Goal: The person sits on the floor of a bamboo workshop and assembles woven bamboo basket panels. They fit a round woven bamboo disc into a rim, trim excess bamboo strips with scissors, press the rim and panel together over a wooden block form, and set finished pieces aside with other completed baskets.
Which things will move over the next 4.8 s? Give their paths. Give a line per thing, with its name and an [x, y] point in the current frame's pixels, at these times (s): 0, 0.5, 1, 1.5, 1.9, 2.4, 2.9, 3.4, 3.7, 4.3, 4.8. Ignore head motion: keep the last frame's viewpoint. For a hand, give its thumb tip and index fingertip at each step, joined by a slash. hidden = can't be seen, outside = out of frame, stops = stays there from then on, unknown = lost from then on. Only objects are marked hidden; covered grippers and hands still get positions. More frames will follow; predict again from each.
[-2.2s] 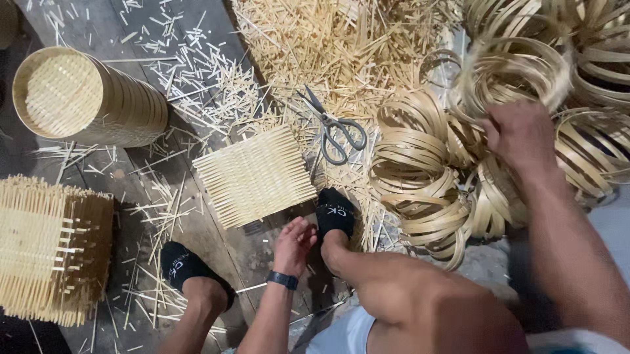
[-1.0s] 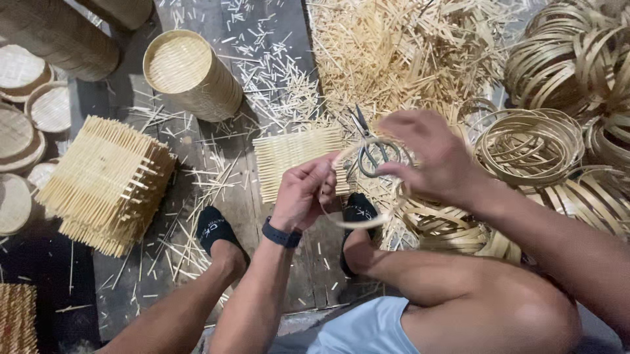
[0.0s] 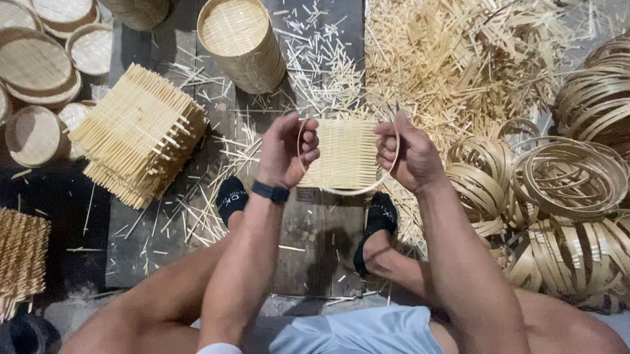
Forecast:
bamboo rim hoop: [348, 157] [333, 158] [330, 137] [335, 145] [337, 146] [335, 154] [331, 150] [335, 137] [332, 124] [330, 117] [332, 125]
left hand: [296, 113]/[310, 125] [293, 116]/[295, 132] [301, 133]/[298, 127] [308, 141]/[300, 142] [307, 142]/[299, 141] [307, 150]/[302, 146] [303, 147]/[299, 143] [331, 107]/[331, 102] [325, 96]/[326, 95] [328, 85]/[323, 95] [329, 94]/[321, 104]
right hand: [404, 112]/[379, 132] [368, 133]/[359, 141] [356, 132]/[360, 128] [361, 143]/[364, 142] [364, 142]/[373, 138] [363, 152]/[367, 148] [358, 150]/[364, 146] [319, 166]/[325, 131] [314, 153]/[315, 121] [332, 87]/[341, 102] [336, 87]/[343, 110]

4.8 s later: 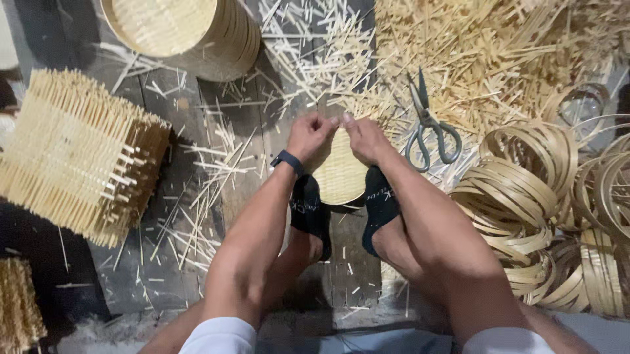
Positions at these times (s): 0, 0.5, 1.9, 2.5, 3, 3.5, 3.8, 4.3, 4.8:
metal scissors: [427, 121] [427, 121] [379, 191] [392, 164] [386, 160] [377, 160] [379, 162] [382, 164] [387, 171]
woven bamboo panel: [342, 165] [358, 202] [340, 197] [344, 198] [336, 190] [339, 199] [338, 199] [340, 197] [333, 197]
bamboo rim hoop: [342, 165] [358, 201] [338, 196] [342, 196] [336, 190] [339, 199] [338, 199] [340, 197] [332, 197]
left hand: [335, 123]/[324, 135] [340, 192]/[338, 176] [346, 218]/[325, 179] [349, 218]/[340, 175] [350, 208]/[318, 168] [334, 221]/[341, 180] [347, 218]/[355, 182] [347, 220]/[340, 177] [343, 215]/[324, 174]
right hand: [344, 114]/[355, 138] [502, 182]/[527, 191] [377, 222]/[386, 239] [414, 191]/[421, 180] [401, 188]/[414, 168] [404, 181]/[409, 174] [395, 186]/[411, 167] [406, 184]/[416, 174] [403, 189]/[409, 171]

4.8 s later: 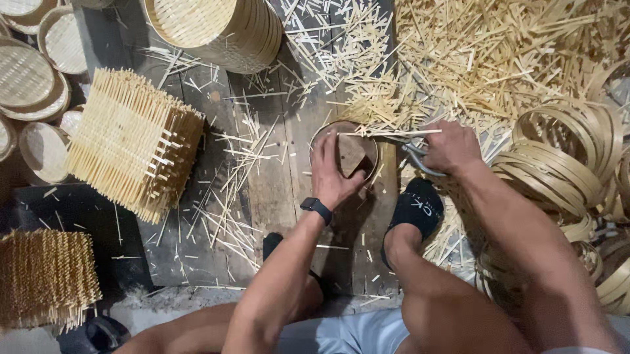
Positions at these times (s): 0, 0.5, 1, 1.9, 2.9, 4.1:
metal scissors: [407, 142] [401, 139] [397, 136] [455, 102] stops
round wooden block form: [348, 154] [352, 157] [352, 161] [356, 161] [364, 169] [378, 167]
woven bamboo panel: [345, 154] [348, 157] [348, 160] [356, 160] [363, 168] [360, 158]
bamboo rim hoop: [345, 154] [348, 157] [348, 160] [356, 160] [363, 168] [360, 158]
left hand: [356, 174]/[336, 131] [348, 182]/[351, 135] [347, 183]/[365, 145] [342, 135]/[334, 128] [335, 159]/[330, 158] [348, 171]/[343, 160]
right hand: [418, 151]/[425, 134] [417, 148]/[427, 138] [413, 146]/[431, 131] [403, 146]/[406, 140] [394, 167]/[399, 167] [371, 173]/[389, 154]

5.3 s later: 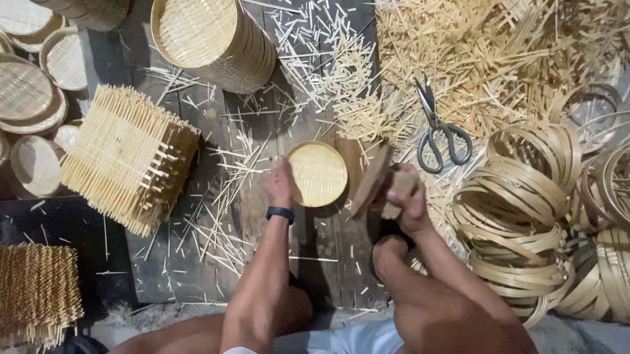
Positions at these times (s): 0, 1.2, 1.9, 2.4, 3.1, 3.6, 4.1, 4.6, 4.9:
round wooden block form: [384, 185] [427, 154] [434, 129] [434, 129] [434, 129] [430, 129] [340, 171] [339, 172] [354, 169]
woven bamboo panel: [316, 174] [321, 163] [336, 169] [183, 17] [184, 6] [183, 35] stops
bamboo rim hoop: [316, 174] [321, 163] [336, 169] [183, 17] [184, 6] [183, 35] stops
woven bamboo panel: [120, 151] [120, 151] [120, 151] [120, 151] [120, 151] [120, 151] [120, 151] [100, 147] [288, 169]
left hand: [282, 157]/[289, 168] [318, 213]/[326, 189] [330, 231]/[337, 195] [203, 62]/[211, 51] [208, 53]/[212, 41] [331, 150]/[324, 136] [257, 165]/[246, 151] [106, 172]/[109, 154] [292, 221]/[298, 197]
right hand: [389, 193]/[392, 169] [410, 157]/[452, 143] [375, 165]/[373, 165] [375, 190]/[371, 193] [389, 168]/[392, 162] [421, 121]/[434, 110] [364, 167]/[362, 174] [379, 176]/[371, 184] [395, 168]/[369, 176]

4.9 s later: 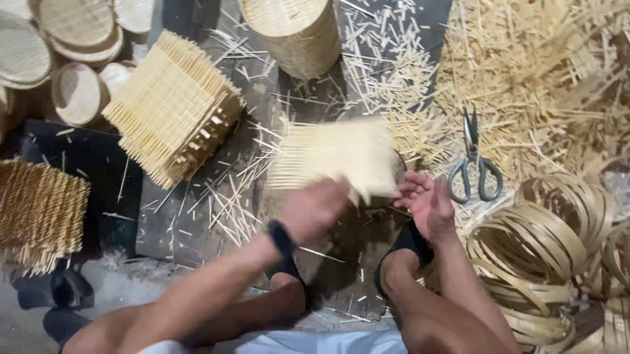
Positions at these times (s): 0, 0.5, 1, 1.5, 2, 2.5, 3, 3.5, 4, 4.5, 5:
woven bamboo panel: [333, 157] [373, 175] [368, 175] [366, 177] [366, 177] [364, 191] stops
bamboo rim hoop: hidden hidden hidden hidden hidden outside outside outside outside outside [384, 249]
left hand: [334, 204]/[347, 182] [340, 172]/[323, 156] [341, 172]/[333, 161] [365, 201]/[379, 188] [360, 210]/[380, 189] [384, 219]/[388, 185] [375, 238]/[375, 207] [527, 323]/[538, 293] [503, 314]/[523, 295] [381, 245]/[377, 300] [321, 191]/[332, 208]
right hand: [439, 181]/[411, 182] [408, 186]/[417, 177] [402, 184]/[411, 178] [400, 190]/[412, 185] [478, 197]/[494, 192] outside outside outside outside [390, 339]/[414, 347] [485, 242]/[444, 234]

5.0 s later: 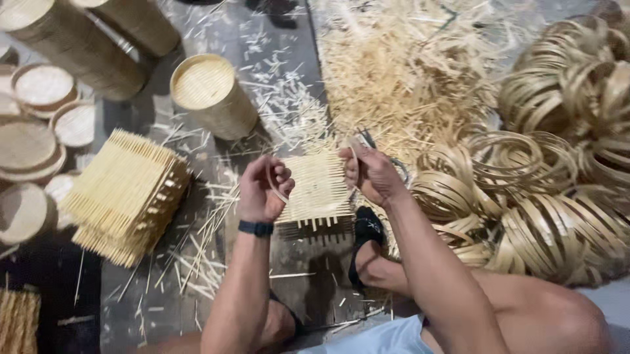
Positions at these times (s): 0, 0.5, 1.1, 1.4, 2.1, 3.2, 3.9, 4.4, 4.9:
metal scissors: [374, 149] [374, 149] [374, 149] [374, 149] [374, 149] [374, 149] [374, 149] [384, 154] [382, 172]
round wooden block form: hidden hidden hidden hidden hidden hidden hidden [317, 178] [316, 165]
woven bamboo panel: [313, 187] [313, 187] [313, 187] [313, 187] [299, 183] [300, 159] [302, 170] [317, 176] [312, 164]
bamboo rim hoop: [313, 177] [311, 183] [305, 183] [307, 185] [305, 188] [297, 170] [302, 174] [317, 179] [312, 167]
left hand: [263, 156]/[273, 163] [269, 158]/[273, 168] [278, 185]/[274, 182] [280, 187]/[274, 184] [278, 189]/[274, 188] [292, 147]/[295, 147] [306, 162]/[303, 153] [323, 206]/[316, 189] [324, 178]/[303, 145]
right hand: [358, 142]/[343, 155] [338, 152]/[332, 166] [330, 175]/[332, 168] [331, 178]/[335, 172] [330, 180]/[332, 176] [287, 191]/[293, 170] [354, 130]/[365, 144] [385, 170]/[401, 157] [368, 174]/[373, 177]

